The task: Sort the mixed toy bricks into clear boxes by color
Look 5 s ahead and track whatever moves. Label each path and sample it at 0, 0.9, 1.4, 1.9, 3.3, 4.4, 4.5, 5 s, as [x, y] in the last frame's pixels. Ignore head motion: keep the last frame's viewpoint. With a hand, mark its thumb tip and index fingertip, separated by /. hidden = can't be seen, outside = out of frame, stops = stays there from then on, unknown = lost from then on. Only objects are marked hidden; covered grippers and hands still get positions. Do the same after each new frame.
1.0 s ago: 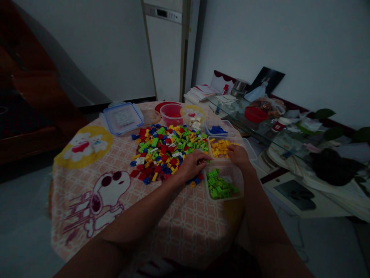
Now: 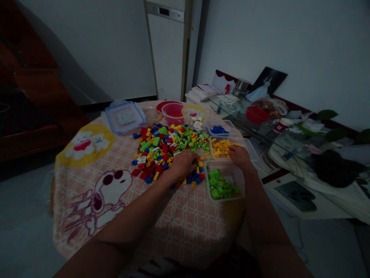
left hand: [192, 164]/[195, 164] [208, 164]/[215, 159] [198, 159]/[202, 159] [204, 162]/[210, 162] [204, 158]/[211, 157] [197, 166]/[197, 168] [197, 165]/[197, 169] [198, 161]/[203, 159]

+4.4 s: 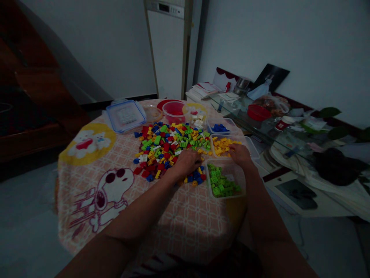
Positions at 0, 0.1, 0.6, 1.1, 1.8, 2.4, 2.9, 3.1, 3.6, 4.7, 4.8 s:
left hand: [198, 164]/[198, 167] [198, 164]/[198, 167] [200, 159]/[204, 157] [202, 158]/[207, 157] [195, 163]/[195, 165] [193, 165]/[193, 166] [206, 158]/[209, 159] [213, 165]/[219, 160] [184, 151]/[189, 147] [197, 154]/[199, 150] [201, 157]/[206, 153]

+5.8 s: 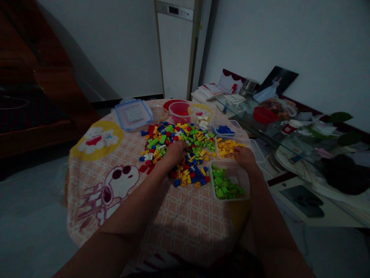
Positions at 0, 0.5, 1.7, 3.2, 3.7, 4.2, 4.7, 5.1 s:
left hand: [183, 153]/[187, 151] [183, 155]/[185, 154] [204, 159]/[208, 159] [177, 155]/[178, 153] [182, 149]/[184, 148] [192, 149]/[193, 150] [212, 164]/[219, 161] [180, 150]/[185, 150]

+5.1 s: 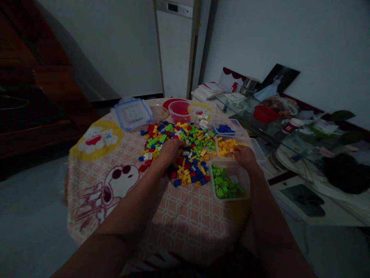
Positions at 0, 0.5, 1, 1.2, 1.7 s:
green toy brick: hidden hidden hidden [186, 148] [214, 162]
left hand: [180, 150]/[185, 149] [179, 153]/[184, 152] [180, 153]/[185, 153] [180, 152]/[185, 151] [209, 163]/[216, 163]

